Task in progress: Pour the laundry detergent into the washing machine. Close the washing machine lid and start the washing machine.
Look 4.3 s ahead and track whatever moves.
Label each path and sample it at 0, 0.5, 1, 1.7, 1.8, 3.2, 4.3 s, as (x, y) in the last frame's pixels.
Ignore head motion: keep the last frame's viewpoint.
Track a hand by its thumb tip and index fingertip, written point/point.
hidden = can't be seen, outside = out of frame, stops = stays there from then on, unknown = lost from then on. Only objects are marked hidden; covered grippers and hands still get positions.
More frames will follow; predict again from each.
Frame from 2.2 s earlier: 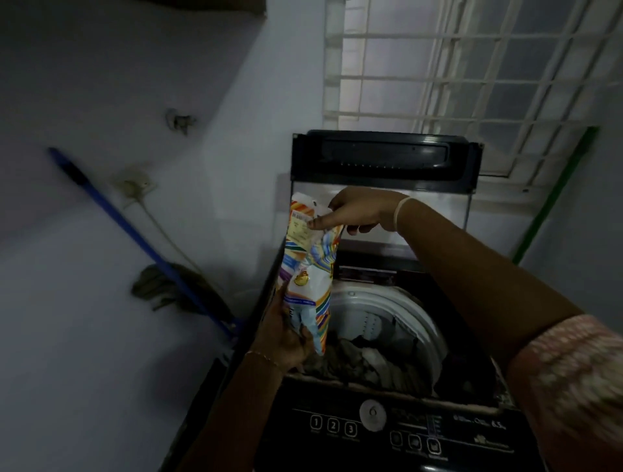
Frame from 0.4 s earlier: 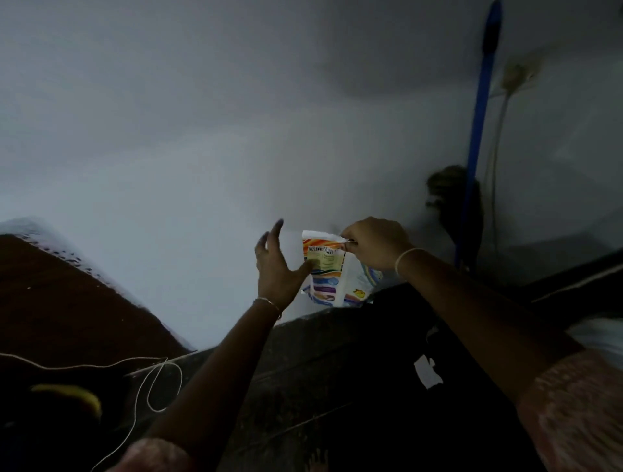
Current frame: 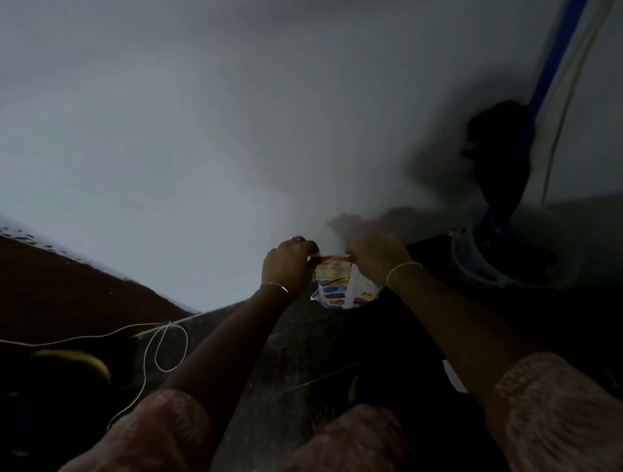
colorful detergent packet: (342, 283) (343, 270) (350, 263) (344, 264) (337, 265) (357, 305) hidden
left hand: (322, 252)/(317, 249) (334, 258)/(332, 261) (336, 261)/(338, 262) (335, 277)/(328, 268) (335, 279)/(327, 270) (364, 254)/(342, 214) unknown
right hand: (351, 258)/(352, 260) (352, 271)/(350, 262) (356, 261)/(353, 261) (347, 260)/(346, 263) (343, 258)/(342, 260) (399, 243)/(396, 209) unknown

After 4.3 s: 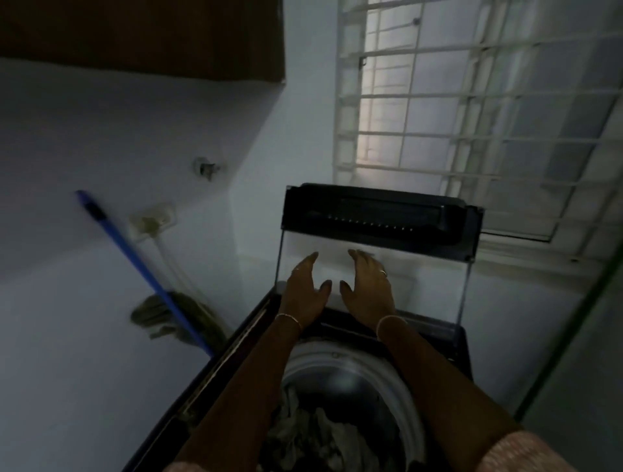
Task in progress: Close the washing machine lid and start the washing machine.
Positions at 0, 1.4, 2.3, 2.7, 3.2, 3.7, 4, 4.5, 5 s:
black washing machine lid with glass window: (377, 248) (372, 248) (361, 272) (357, 306) (352, 341) (348, 369) (350, 377) (353, 379) (353, 383)
left hand: (330, 281)/(315, 251) (369, 204)/(358, 184) (354, 226)/(331, 224) (325, 311)/(307, 305) (305, 405)/(300, 372) (313, 440)/(300, 416) (314, 445)/(300, 421) (313, 443)/(299, 418) (307, 432)/(296, 424)
right hand: (343, 281)/(352, 250) (366, 212)/(392, 189) (382, 229)/(380, 230) (353, 328)/(365, 319) (320, 411)/(353, 382) outside/(349, 422) (325, 443)/(351, 429) (330, 448)/(351, 445) (335, 451)/(354, 452)

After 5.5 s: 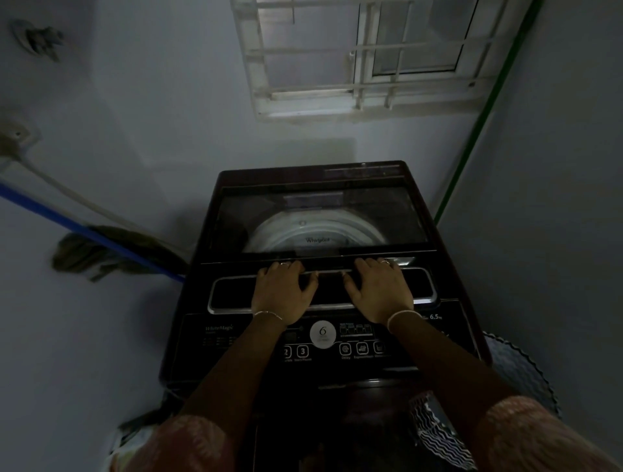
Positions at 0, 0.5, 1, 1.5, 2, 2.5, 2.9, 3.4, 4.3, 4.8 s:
left hand: (314, 273)/(302, 275) (294, 280)/(285, 269) (229, 292)/(212, 269) (114, 256)/(83, 234) (33, 194)/(4, 155) (28, 160)/(17, 128) (26, 171)/(13, 154) (55, 166)/(34, 132) (191, 218)/(163, 186) (273, 282)/(259, 245)
right hand: (347, 274)/(359, 273) (341, 277)/(349, 263) (287, 277)/(293, 237) (179, 220)/(174, 185) (88, 171)/(82, 139) (75, 155)/(68, 154) (77, 157)/(72, 159) (94, 163)/(88, 158) (191, 222)/(189, 191) (307, 267)/(311, 262)

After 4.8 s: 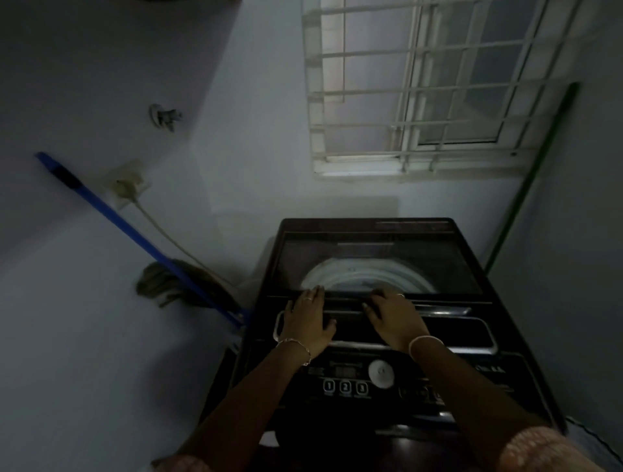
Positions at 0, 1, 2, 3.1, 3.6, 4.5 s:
left hand: (334, 317)/(321, 282) (330, 407)/(323, 378) (330, 408)/(323, 382) (343, 418)/(334, 381) (348, 418)/(336, 379) (347, 414)/(336, 379)
right hand: (364, 306)/(367, 302) (439, 334)/(425, 317) (462, 351)/(450, 323) stops

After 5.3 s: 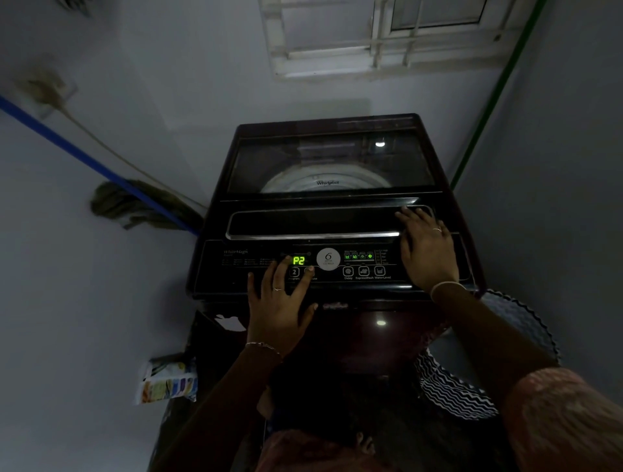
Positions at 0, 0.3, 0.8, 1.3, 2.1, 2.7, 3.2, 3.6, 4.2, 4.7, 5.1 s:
left hand: (314, 303)/(305, 267) (316, 302)/(305, 269) (317, 303)/(304, 268) (317, 300)/(306, 265) (302, 311)/(280, 270) (291, 323)/(271, 275) (294, 323)/(268, 276) (293, 323)/(268, 276) (293, 323)/(269, 275) (310, 328)/(289, 281) (334, 324)/(333, 280)

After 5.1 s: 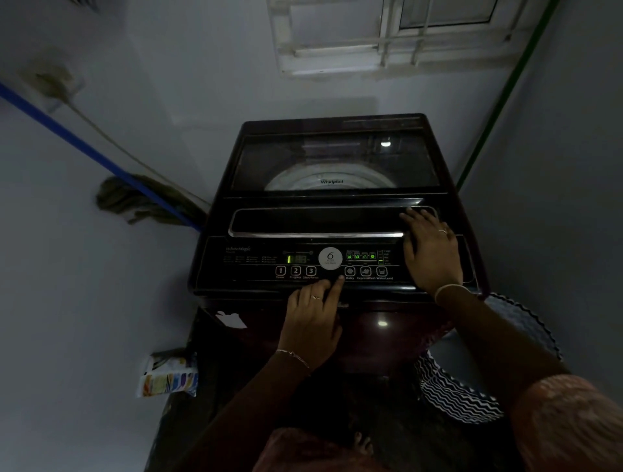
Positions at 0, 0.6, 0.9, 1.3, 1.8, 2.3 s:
left hand: (335, 324)/(335, 279) (343, 303)/(345, 270) (345, 295)/(348, 259) (343, 304)/(347, 261) (344, 301)/(349, 259) (346, 287)/(343, 252)

